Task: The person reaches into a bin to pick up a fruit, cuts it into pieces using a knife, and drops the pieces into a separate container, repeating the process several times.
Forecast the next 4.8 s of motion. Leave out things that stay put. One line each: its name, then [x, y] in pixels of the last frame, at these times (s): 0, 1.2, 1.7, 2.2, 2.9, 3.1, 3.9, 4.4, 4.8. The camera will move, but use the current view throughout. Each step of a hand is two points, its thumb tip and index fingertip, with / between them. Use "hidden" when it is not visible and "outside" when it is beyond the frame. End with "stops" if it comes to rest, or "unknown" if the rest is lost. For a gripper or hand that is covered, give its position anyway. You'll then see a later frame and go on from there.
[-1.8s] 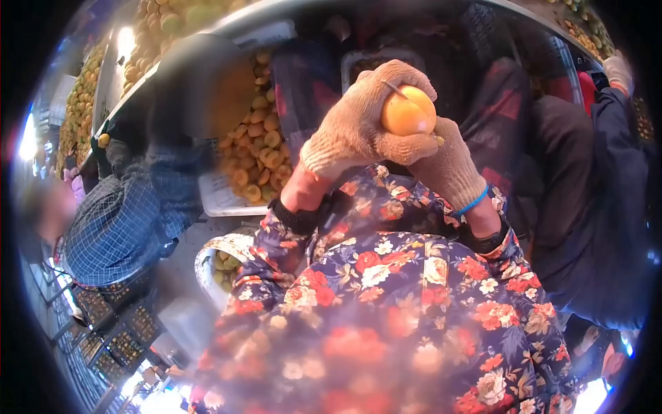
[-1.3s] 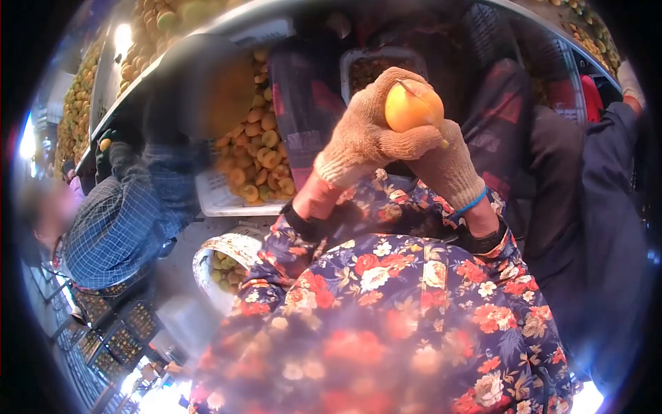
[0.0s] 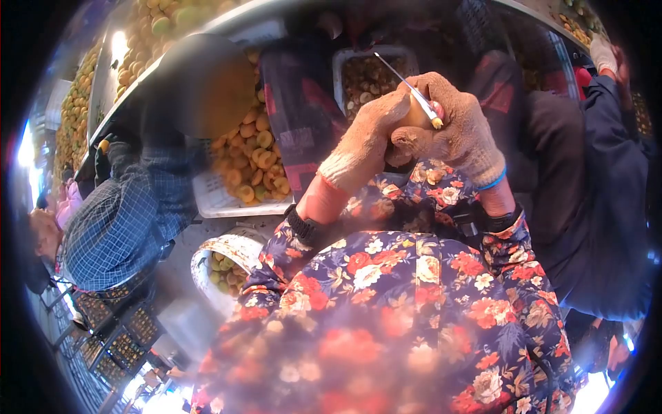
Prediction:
curved knife with pitting spoon: [416, 94] [465, 75] [420, 74] [519, 103] [490, 60] [506, 76] [478, 83] [451, 85] [421, 81]
orange-yellow peach: [414, 114] [426, 98] [383, 92] [406, 129] [368, 81] [259, 58] hidden hidden hidden
golden yellow peach: hidden hidden hidden hidden hidden outside outside [343, 62] [362, 71]
left hand: [406, 94]/[428, 107] [310, 116]/[343, 87] [385, 80]/[385, 55] [379, 80]/[416, 104] [341, 51]/[364, 62] [229, 43]/[250, 42] outside [295, 42]/[353, 37] [310, 67]/[403, 64]
right hand: [398, 139]/[405, 98] [447, 85]/[405, 74] [407, 77]/[394, 57] [488, 78]/[477, 110] [456, 40]/[459, 71] [483, 56]/[484, 84] [452, 78]/[452, 89] [420, 100]/[428, 104] [385, 122]/[392, 110]

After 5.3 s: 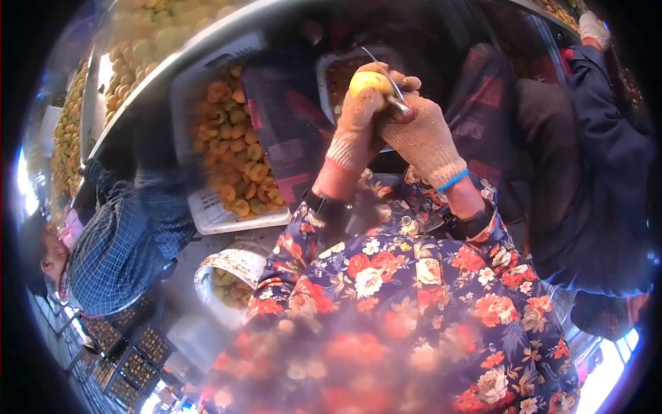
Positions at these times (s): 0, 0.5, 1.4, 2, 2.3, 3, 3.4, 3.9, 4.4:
curved knife with pitting spoon: [398, 96] [409, 119] [429, 112] [424, 111] [408, 113] [456, 116] [405, 96] [462, 80] [446, 74]
golden yellow peach: [370, 86] [378, 104] [416, 112] [409, 106] [410, 120] [360, 91] [378, 106] [396, 124] [390, 96]
left hand: [368, 89]/[384, 66] [409, 123]/[399, 96] [439, 129]/[431, 88] [430, 107]/[423, 83] [432, 141]/[418, 104] [357, 79]/[373, 80] [380, 92]/[390, 84] [379, 105]/[399, 126] [371, 89]/[367, 69]
right hand: [379, 115]/[382, 106] [392, 145]/[388, 140] [393, 140]/[399, 116] [393, 141]/[392, 124] [383, 156]/[384, 144] [405, 141]/[412, 140] [386, 86]/[402, 84] [396, 97]/[399, 91] [409, 67]/[401, 69]

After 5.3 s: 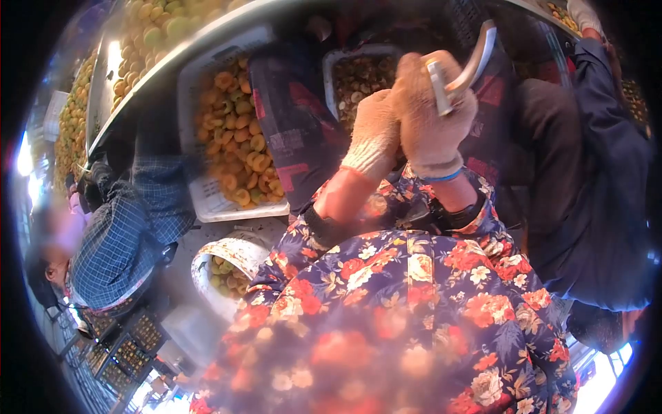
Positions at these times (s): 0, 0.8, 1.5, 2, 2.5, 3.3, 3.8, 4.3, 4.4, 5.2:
curved knife with pitting spoon: [455, 87] [491, 61] [472, 78] [419, 69] [401, 101] [409, 117] [416, 132] [399, 116] [400, 105] [394, 109]
yellow peach: hidden outside outside [300, 32] [338, 97] [375, 113] [375, 122] [393, 128] [395, 117] [397, 120]
left hand: [407, 105]/[408, 112] [307, 44]/[303, 47] outside [286, 40]/[307, 1] [286, 84]/[356, 73] [339, 114]/[381, 89] [411, 142]/[410, 110] [407, 157]/[413, 116] [407, 149]/[415, 108] [424, 151]/[412, 106]
right hand: [415, 69]/[422, 76] [468, 42]/[462, 67] [446, 63]/[449, 87] [392, 82]/[393, 89] [367, 133]/[378, 123] [357, 137]/[365, 116] [369, 149]/[372, 119] [385, 153]/[381, 140] [380, 153]/[378, 138] [386, 153]/[384, 127]

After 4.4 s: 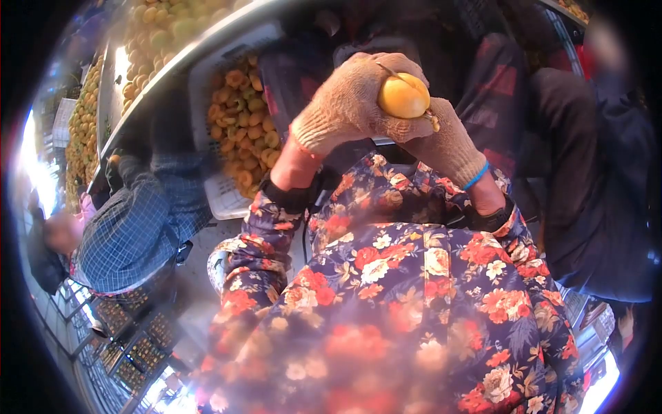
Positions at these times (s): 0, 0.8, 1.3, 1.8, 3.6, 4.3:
curved knife with pitting spoon: [410, 86] [404, 91] [410, 115] [386, 118] [456, 55] [487, 35]
yellow peach: [403, 95] [406, 99] [397, 105] [376, 102] [350, 86] [380, 110]
left hand: [418, 128]/[424, 87] [436, 130]/[421, 85] [437, 140]/[413, 79] [408, 113]/[364, 37] [354, 90]/[353, 55] [358, 70]/[387, 82]
right hand: [391, 135]/[389, 120] [398, 136]/[395, 110] [394, 140]/[396, 115] [387, 130]/[387, 107] [423, 64]/[401, 53] [426, 15]/[436, 55]

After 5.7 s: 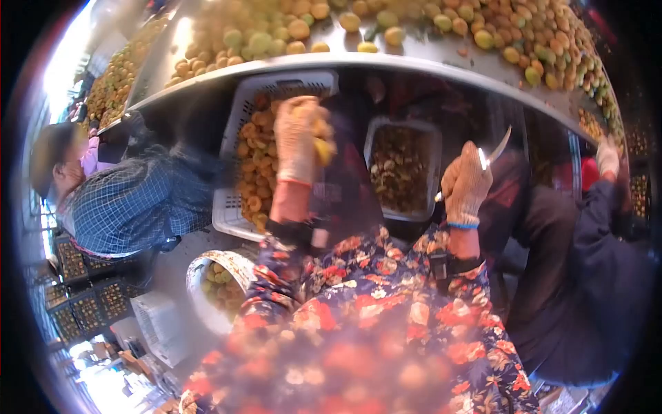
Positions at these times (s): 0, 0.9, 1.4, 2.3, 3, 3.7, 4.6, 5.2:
curved knife with pitting spoon: [488, 160] [467, 158] [424, 197] [465, 181] [454, 196] [433, 201] [433, 182] [434, 175]
pale yellow peach: hidden [398, 89] [403, 180] [406, 178] [407, 180] [415, 187] [430, 192] [427, 181]
left hand: [318, 101]/[313, 98] [416, 114]/[408, 76] [424, 207]/[410, 180] [411, 200]/[418, 154] [408, 196]/[412, 158] [432, 205]/[437, 174] [446, 205]/[446, 179] [450, 202]/[444, 167]
right hand: [469, 143]/[466, 167] [436, 157]/[441, 165] [424, 198]/[438, 197] [431, 191]/[437, 200] [417, 204]/[418, 203] [406, 214]/[412, 204] [401, 209]/[411, 190] [403, 204]/[406, 189]

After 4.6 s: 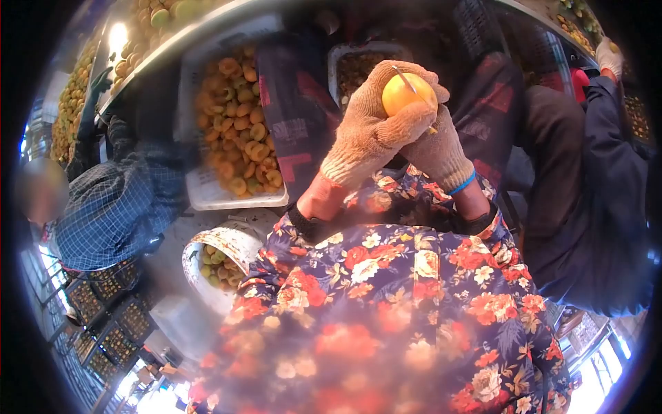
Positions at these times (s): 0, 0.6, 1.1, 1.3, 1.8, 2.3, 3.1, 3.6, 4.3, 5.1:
curved knife with pitting spoon: [413, 89] [413, 85] [389, 79] [397, 70] [445, 95] [418, 81] [450, 16] [382, 73] [451, 34] [442, 42]
pale yellow peach: [409, 96] [403, 86] [390, 88] [390, 72] [353, 82] [386, 111] [353, 102] [358, 96] [364, 89] hidden
left hand: [436, 110]/[428, 78] [440, 108]/[422, 66] [412, 104]/[399, 65] [426, 87]/[395, 57] [333, 61]/[368, 70] [373, 94]/[407, 88] [325, 68]/[351, 75] [398, 88]/[398, 90] [348, 60]/[365, 77] outside
right hand: [378, 131]/[385, 105] [382, 128]/[381, 108] [376, 136]/[374, 120] [382, 120]/[384, 102] [395, 128]/[407, 115] [384, 119]/[382, 97] outside/[408, 43] [346, 78]/[357, 79] [415, 32]/[423, 58] [416, 51]/[417, 43]

